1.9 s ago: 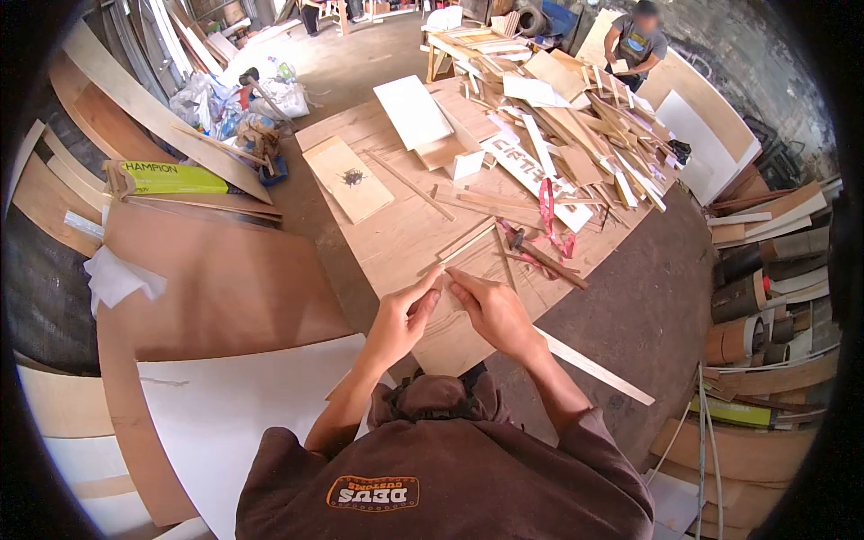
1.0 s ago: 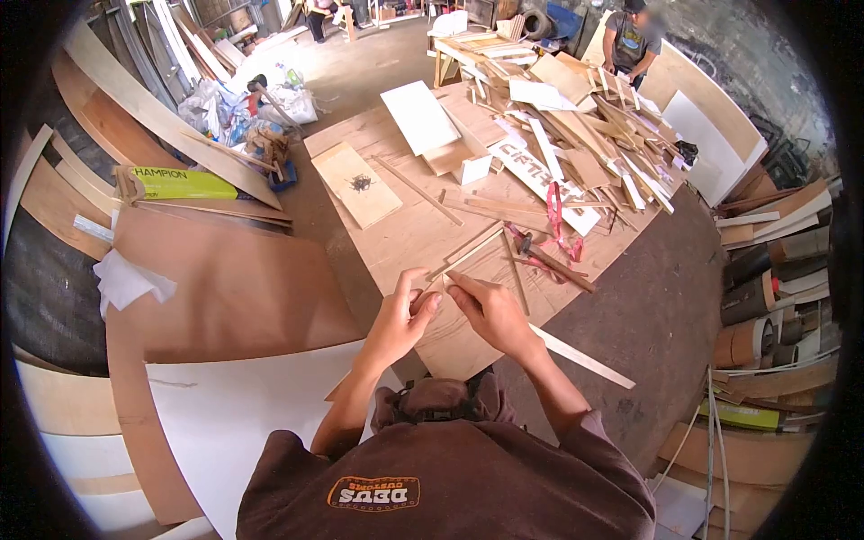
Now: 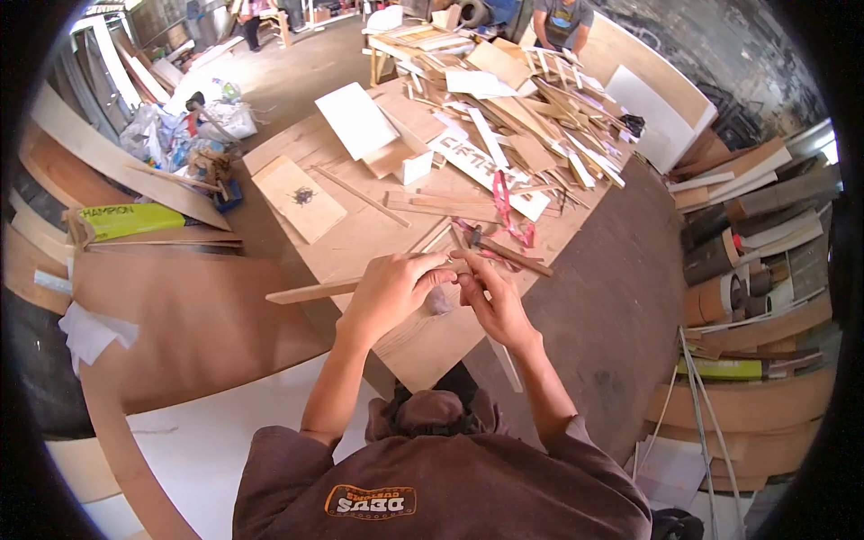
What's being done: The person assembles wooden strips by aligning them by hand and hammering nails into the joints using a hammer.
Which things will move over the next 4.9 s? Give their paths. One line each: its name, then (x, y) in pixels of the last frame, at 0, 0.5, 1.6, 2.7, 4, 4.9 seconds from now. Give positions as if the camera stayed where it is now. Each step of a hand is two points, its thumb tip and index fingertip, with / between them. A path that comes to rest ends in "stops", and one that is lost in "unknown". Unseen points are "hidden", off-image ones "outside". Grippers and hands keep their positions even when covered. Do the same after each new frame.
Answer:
long thin wooden strip: (354, 285) (434, 234) (503, 154) (558, 142) (576, 140) (571, 130)
long thin wooden strip: (497, 346) (552, 309) (571, 222) hidden (606, 181) (608, 195)
left hand: (449, 275)/(438, 260) (526, 246)/(525, 228) (566, 170)/(557, 158) (622, 171)/(616, 168) (603, 151)/(601, 155) (617, 161)/(609, 161)
right hand: (459, 283)/(457, 260) (535, 244)/(532, 229) (593, 178)/(580, 169) (622, 175)/(618, 167) (609, 167)/(609, 155) (613, 173)/(611, 159)

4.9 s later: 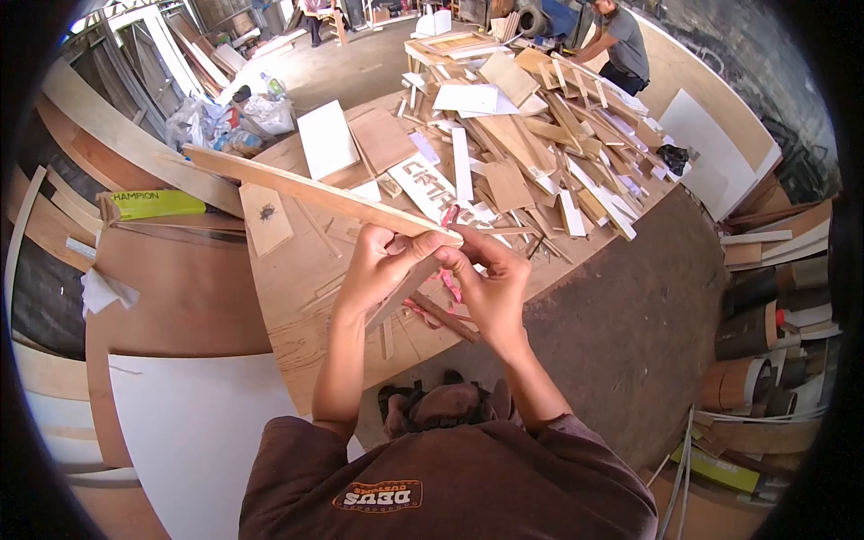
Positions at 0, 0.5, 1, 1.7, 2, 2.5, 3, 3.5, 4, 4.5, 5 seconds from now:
hammer with wooden handle: (439, 313) (439, 313) (439, 313) (439, 313) (439, 313) (418, 288) (427, 152) (397, 171) (353, 208) (337, 242) (336, 248)
long thin wooden strip: (324, 196) (328, 195) (306, 218) (275, 225) (272, 213) (260, 224) (246, 225) (254, 205) (242, 204) (225, 217) (223, 226)
long thin wooden strip: (405, 290) (405, 294) (388, 290) (366, 284) (356, 270) (348, 259) (337, 278) (330, 281) (313, 284) (299, 295) hidden
left hand: (435, 236)/(440, 231) (452, 242)/(458, 241) (429, 233)/(435, 229) (396, 215)/(392, 211) (383, 200)/(378, 193) (369, 194)/(365, 189) (366, 202)/(367, 194) (358, 219)/(368, 213) (340, 239)/(352, 229) (323, 251)/(329, 242) (328, 249)/(337, 235)
right hand: (439, 252)/(450, 227) (452, 253)/(451, 240) (431, 249)/(439, 227) (442, 257)/(443, 248) (424, 293)/(427, 282) (420, 305)/(427, 289) (405, 201)/(422, 178) (372, 216)/(402, 200) (346, 234)/(381, 220) (331, 247)/(372, 239) (333, 245)/(373, 250)

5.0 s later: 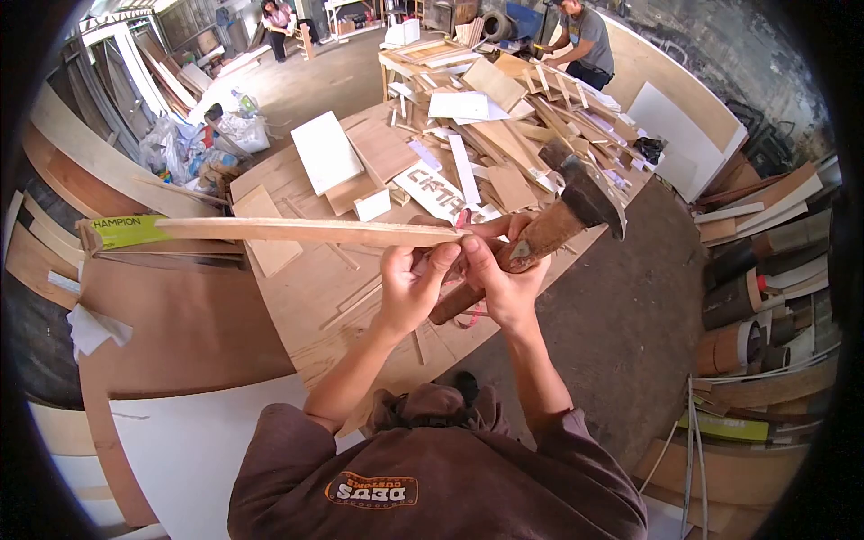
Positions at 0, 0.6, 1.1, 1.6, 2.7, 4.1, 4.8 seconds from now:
hammer with wooden handle: (543, 234) (557, 223) (576, 201) (600, 191) (592, 209) (585, 211) (601, 219)
long thin wooden strip: (313, 229) (334, 212) (344, 202) (374, 200) (386, 205) (378, 205) (390, 204)
left hand: (454, 246)/(455, 232) (467, 245)/(468, 228) (473, 243)/(475, 234) (504, 254)/(509, 250) (512, 270)/(520, 267) (502, 277)/(511, 272) (518, 283)/(525, 283)
right hand: (469, 241)/(502, 243) (521, 227)/(520, 228) (558, 228)/(567, 197) (580, 205)/(578, 162) (577, 236)/(573, 182) (567, 237)/(559, 181) (578, 246)/(569, 185)

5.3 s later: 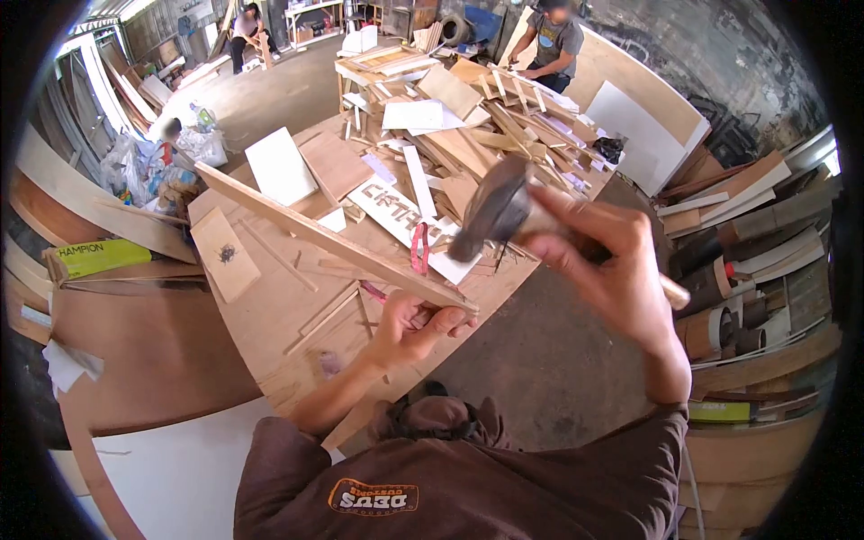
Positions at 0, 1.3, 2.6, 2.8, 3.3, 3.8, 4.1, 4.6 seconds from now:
hammer with wooden handle: (556, 232) (542, 218) (582, 236) (604, 251) (633, 277) (638, 279) (642, 250) (450, 306)
long thin wooden strip: (333, 242) (290, 245) (313, 264) (342, 260) (386, 257) (404, 254) (383, 244) (291, 293)
long thin wooden strip: (370, 398) (362, 400) (363, 404) (380, 402) (414, 394) (427, 388) (425, 389) (320, 401)
left hand: (459, 312)/(471, 312) (425, 265)/(436, 256) (470, 295)/(480, 284) (497, 303)/(507, 293) (536, 308)/(545, 298) (545, 305)/(552, 298) (541, 282)/(547, 277) (385, 316)/(386, 311)
right hand: (534, 247)/(541, 185) (514, 238)/(517, 183) (557, 268)/(560, 198) (577, 269)/(585, 197) (615, 295)/(617, 240) (622, 285)/(625, 236) (626, 253)/(638, 206) (449, 313)/(451, 278)

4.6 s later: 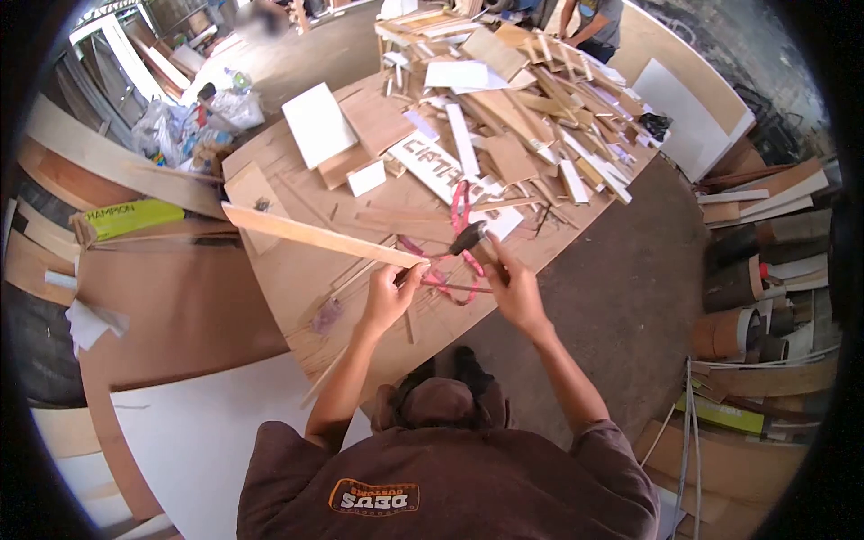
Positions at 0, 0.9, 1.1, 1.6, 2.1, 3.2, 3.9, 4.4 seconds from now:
hammer with wooden handle: (490, 262) (440, 288) stops
long thin wooden strip: (324, 239) (338, 306) (343, 302) (371, 267) (357, 262) (348, 288) (350, 291) (352, 294)
left hand: (422, 268)/(423, 262) (384, 301)/(381, 297) (384, 300)/(382, 292) (387, 308)/(379, 299) (385, 315)/(380, 309) (387, 305)/(383, 299) stops
right hand: (489, 269)/(494, 231) (422, 276)/(421, 260) (397, 291)/(390, 277) (389, 297)/(385, 289) (391, 297)/(387, 292) (399, 302)/(385, 296) stops

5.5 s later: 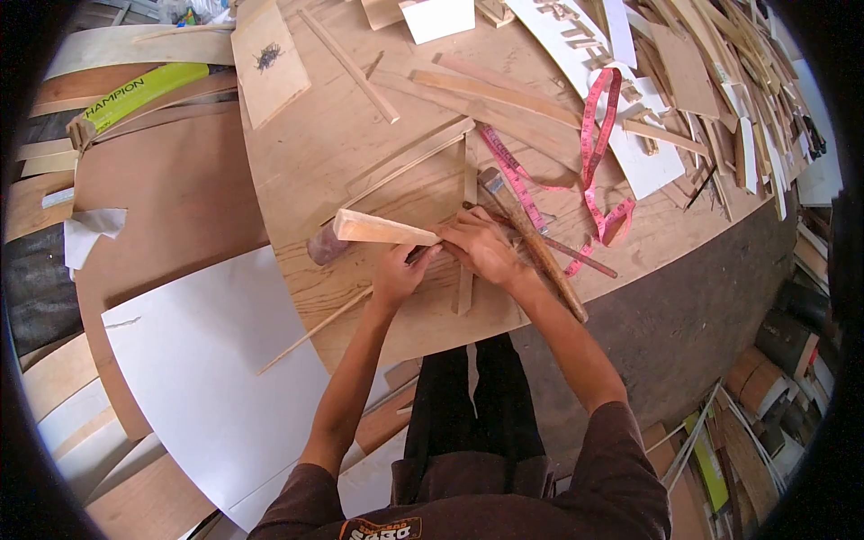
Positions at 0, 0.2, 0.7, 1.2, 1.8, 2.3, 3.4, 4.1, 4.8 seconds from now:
hammer with wooden handle: (533, 242) (533, 242) (533, 242) (533, 242) (530, 241) (522, 234) (493, 252) (488, 257) (497, 247)
long thin wooden strip: (386, 231) (386, 222) (386, 228) (380, 214) (388, 235) (385, 218) (394, 227) (385, 241) (395, 224)
right hand: (452, 249)/(434, 231) (450, 250)/(436, 230) (445, 246)/(434, 229) (447, 243)/(439, 225) (502, 231)/(508, 200) (508, 229)/(523, 205) (485, 254)/(501, 218) (483, 263)/(494, 224) (484, 251)/(497, 217)

